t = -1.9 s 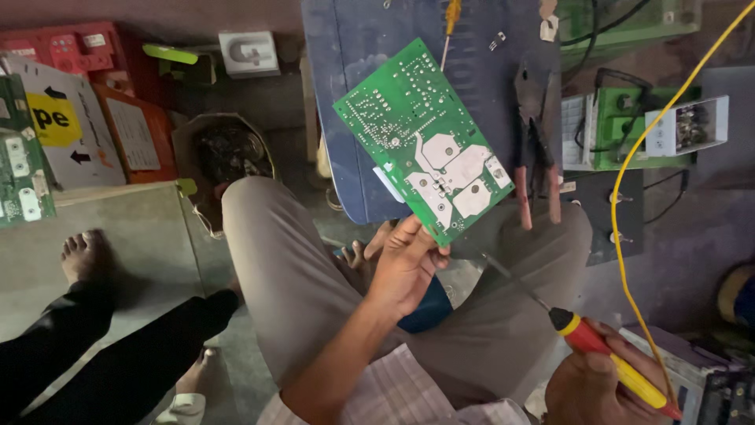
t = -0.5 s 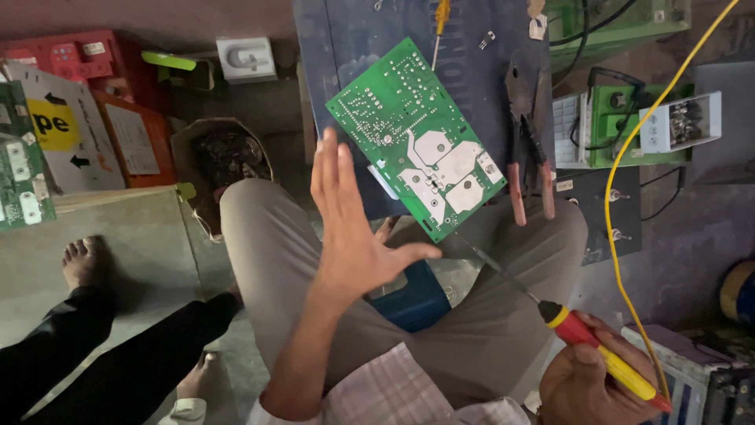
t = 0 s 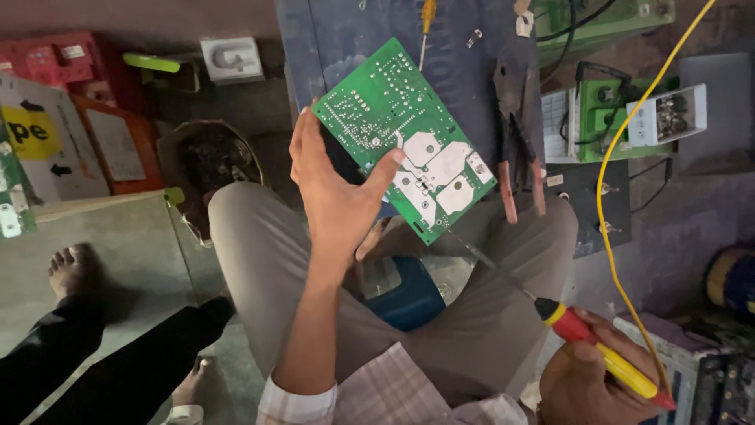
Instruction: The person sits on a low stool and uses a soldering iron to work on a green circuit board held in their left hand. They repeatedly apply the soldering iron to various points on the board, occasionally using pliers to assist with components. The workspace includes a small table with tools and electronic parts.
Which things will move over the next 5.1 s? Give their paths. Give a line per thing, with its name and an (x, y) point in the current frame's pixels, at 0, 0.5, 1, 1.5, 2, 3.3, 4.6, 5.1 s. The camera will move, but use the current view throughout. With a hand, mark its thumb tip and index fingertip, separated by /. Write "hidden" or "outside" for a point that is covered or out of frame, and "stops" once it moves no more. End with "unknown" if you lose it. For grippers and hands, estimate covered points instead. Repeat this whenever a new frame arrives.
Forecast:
red and yellow soldering iron: (569, 325) (550, 324) (549, 321) (549, 321) (552, 320) (550, 320) stops
left hand: (397, 158)/(315, 106) (414, 166)/(328, 101) (410, 165)/(328, 103) (408, 166)/(329, 103) (406, 163)/(329, 104) stops
right hand: (595, 342)/(601, 340) (560, 333)/(580, 344) (559, 330)/(576, 344) (561, 325)/(581, 334) (563, 330)/(581, 335) (559, 325)/(578, 333) (554, 332)/(577, 331) (551, 327)/(571, 336)

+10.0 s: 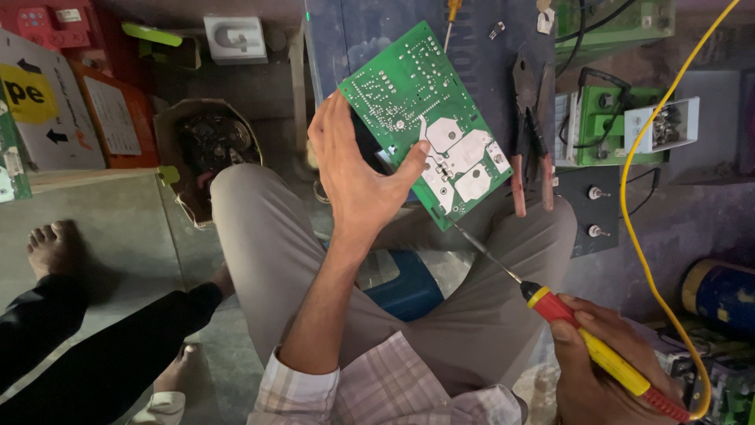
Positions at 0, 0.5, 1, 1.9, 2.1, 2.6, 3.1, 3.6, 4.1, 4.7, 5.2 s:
red and yellow soldering iron: (554, 309) (553, 308) (554, 309) (571, 310) (563, 312) (552, 311) stops
right hand: (556, 318)/(576, 325) (554, 321)/(578, 323) (555, 319)/(580, 324) (586, 321)/(608, 326) (571, 318)/(594, 329) (561, 318)/(576, 328) (561, 317)/(574, 326) (558, 315)/(569, 324) stops

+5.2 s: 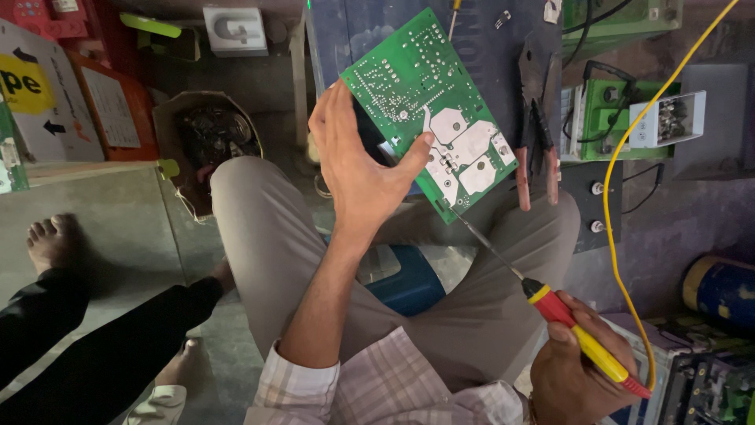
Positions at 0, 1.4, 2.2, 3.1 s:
green circuit board: (429, 116) (429, 114) (426, 118) (412, 153)
red and yellow soldering iron: (553, 308) (553, 310) (549, 311) (580, 320)
left hand: (426, 139)/(346, 80) (425, 140)/(346, 78) (422, 141)/(343, 82) (403, 165)/(340, 122)
right hand: (560, 313)/(573, 320) (565, 315)/(575, 322) (555, 321)/(576, 325) (602, 347)/(608, 325)

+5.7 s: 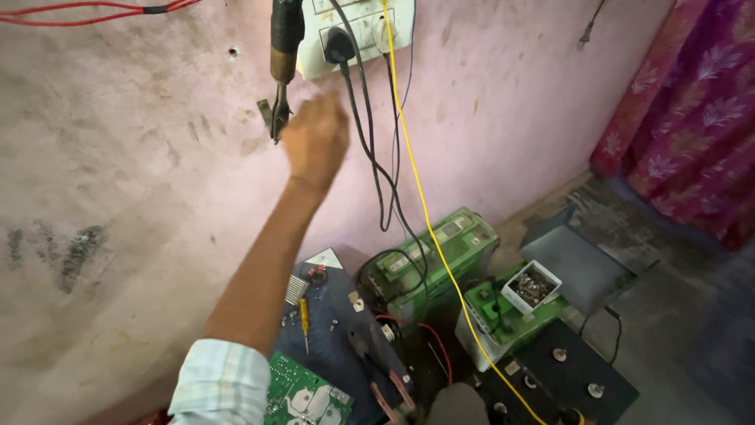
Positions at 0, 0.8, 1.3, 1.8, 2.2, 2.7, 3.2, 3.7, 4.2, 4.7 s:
red and yellow soldering iron: hidden hidden (555, 263) (288, 129) (280, 117) (271, 118) hidden hidden hidden hidden
large black-handled soldering iron: (283, 65) (276, 86) (176, 240) (174, 346) (170, 349) (203, 378) outside outside outside outside
left hand: (334, 101)/(328, 91) (287, 15)/(264, 13) (195, 262)/(134, 240) (179, 424)/(163, 407) (192, 416)/(154, 412) outside outside outside outside outside

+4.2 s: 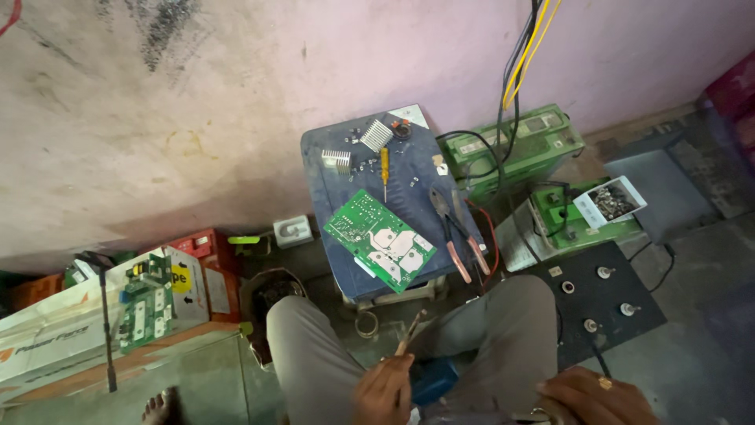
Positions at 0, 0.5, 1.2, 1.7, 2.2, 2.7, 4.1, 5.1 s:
large black-handled soldering iron: (543, 416) (593, 346) (619, 349) (599, 353) (594, 355) (584, 348) (570, 331) (571, 323)
flat metal file: (464, 218) (464, 218) (464, 218) (468, 227) (474, 231) (483, 268) (461, 278) (460, 277)
left hand: (404, 372)/(407, 357) (466, 337)/(450, 319) (478, 284)/(472, 278) (472, 268)/(481, 268) (479, 269)/(489, 272) (469, 300)/(473, 302) (448, 312)/(450, 313) (445, 311)/(447, 311)
right hand: (545, 398)/(545, 381) (587, 373)/(601, 337) (612, 367)/(625, 339) (593, 371)/(606, 344) (588, 371)/(599, 346) (568, 361)/(587, 336) (572, 347)/(588, 330) (574, 342)/(588, 327)

